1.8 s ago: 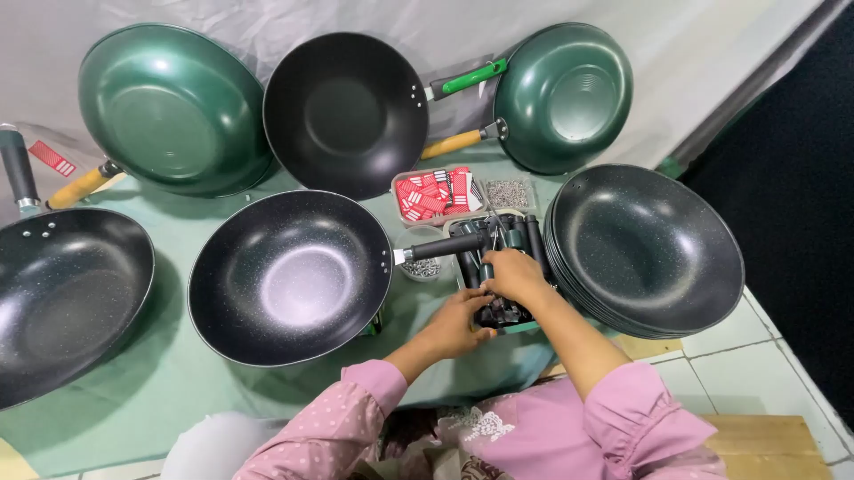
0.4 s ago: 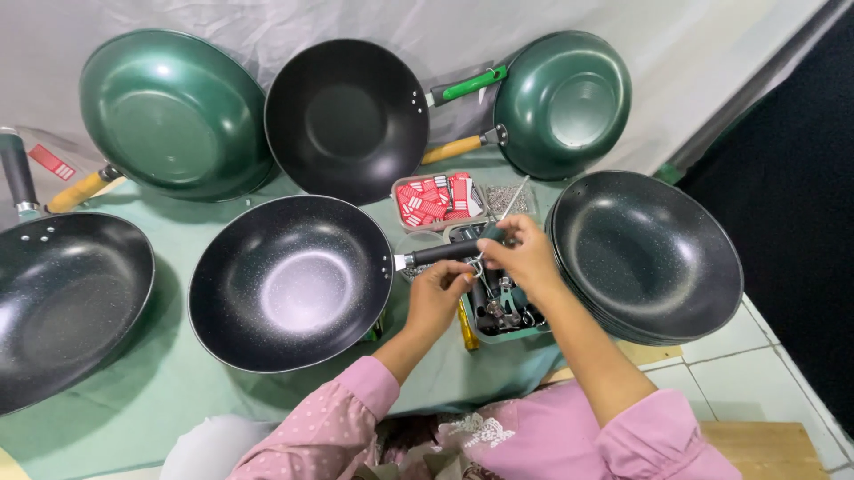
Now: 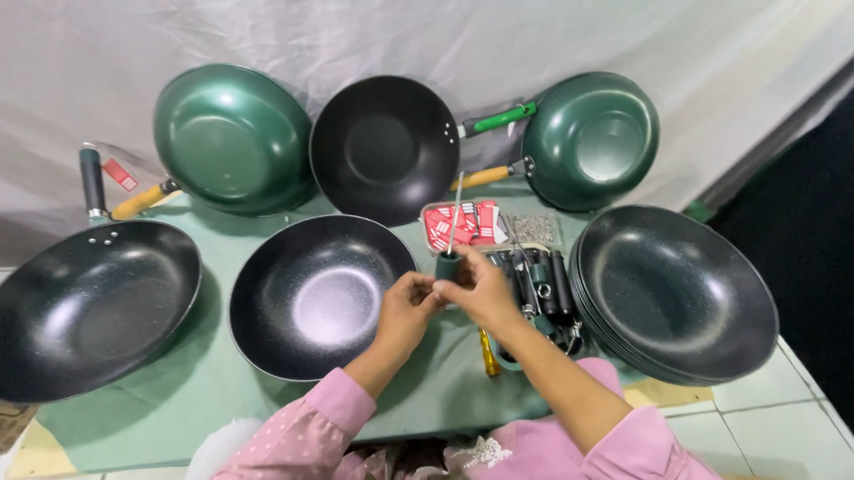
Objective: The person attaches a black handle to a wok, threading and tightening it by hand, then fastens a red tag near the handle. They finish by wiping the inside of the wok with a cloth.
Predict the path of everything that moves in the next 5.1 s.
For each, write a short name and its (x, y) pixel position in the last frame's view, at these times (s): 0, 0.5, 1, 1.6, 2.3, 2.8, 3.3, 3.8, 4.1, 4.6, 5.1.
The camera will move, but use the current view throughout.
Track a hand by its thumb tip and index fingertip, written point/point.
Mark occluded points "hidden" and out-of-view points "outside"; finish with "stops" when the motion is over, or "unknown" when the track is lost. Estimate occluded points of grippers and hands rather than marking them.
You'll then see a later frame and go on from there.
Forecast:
metal eye bolt with dark green handle end cap: (448, 263) (414, 274) (375, 272) (372, 267) (386, 281) (371, 264) (398, 274) (418, 293) (387, 273) (373, 272) (390, 283)
left hand: (441, 295)/(437, 283) (413, 289)/(402, 269) (365, 268)/(355, 263) (349, 262)/(347, 262) (365, 280)/(378, 283) (359, 268)/(328, 252) (398, 294)/(368, 243) (415, 313)/(398, 257) (393, 287)/(356, 244) (351, 267)/(346, 269) (366, 291)/(377, 291)
right hand: (435, 288)/(452, 248) (422, 300)/(409, 263) (416, 277)/(415, 247) (443, 254)/(438, 242) (429, 258)/(425, 253) (441, 277)/(436, 269) (413, 298)/(409, 292) (415, 294)/(412, 281) (419, 282)/(413, 276) (439, 263)/(432, 254) (446, 253)/(440, 246)

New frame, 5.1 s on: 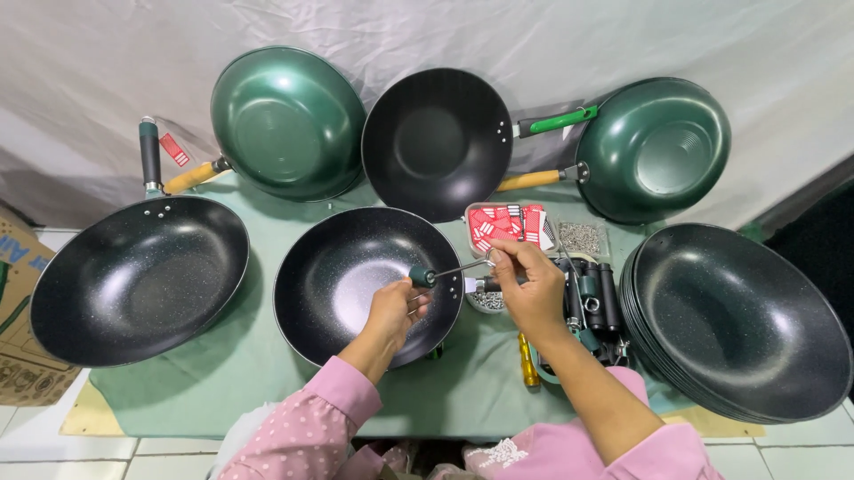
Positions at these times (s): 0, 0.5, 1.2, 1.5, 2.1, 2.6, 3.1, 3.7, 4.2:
metal eye bolt with dark green handle end cap: (434, 275) (439, 261) (460, 273) (468, 256) (442, 269) (422, 261) (445, 270) (508, 266) (592, 268)
left hand: (406, 280)/(417, 281) (413, 269)/(415, 262) (412, 254)/(410, 249) (392, 254)/(392, 253) (415, 276)/(412, 277) (406, 260)/(388, 255) (424, 259)/(412, 246) (454, 266)/(460, 263) (488, 288)/(484, 276)
right hand: (498, 250)/(492, 243) (525, 247)/(518, 237) (482, 274)/(472, 268) (501, 252)/(494, 244) (508, 243)/(502, 236) (487, 273)/(477, 268) (469, 282)/(461, 274) (538, 261)/(529, 254) (630, 257)/(624, 252)

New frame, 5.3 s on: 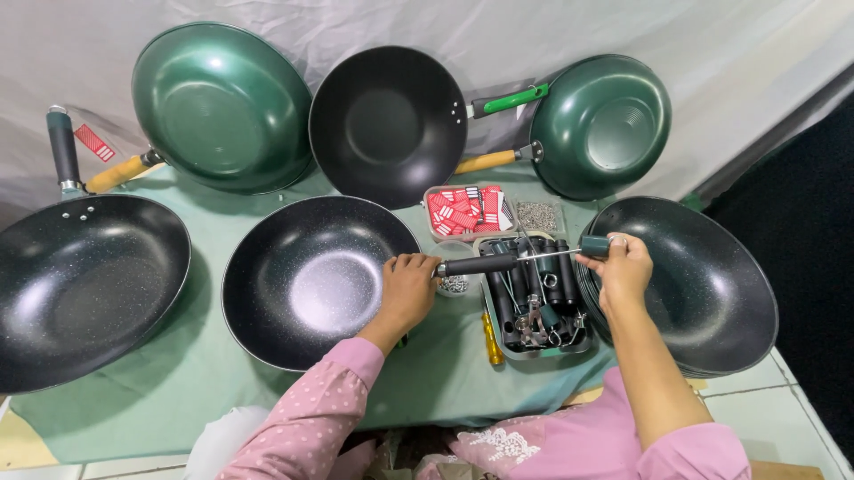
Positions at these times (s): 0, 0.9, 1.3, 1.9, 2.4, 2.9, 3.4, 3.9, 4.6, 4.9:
metal eye bolt with dark green handle end cap: (584, 248) (523, 259) stops
right hand: (624, 238)/(613, 235) (547, 248)/(538, 245) (538, 259)/(530, 249) (541, 247)/(529, 241) (541, 246)/(532, 244) (541, 249)/(532, 246) (538, 250)/(529, 247) (533, 248)/(524, 245) (510, 277)/(516, 250) (510, 277)/(510, 251)

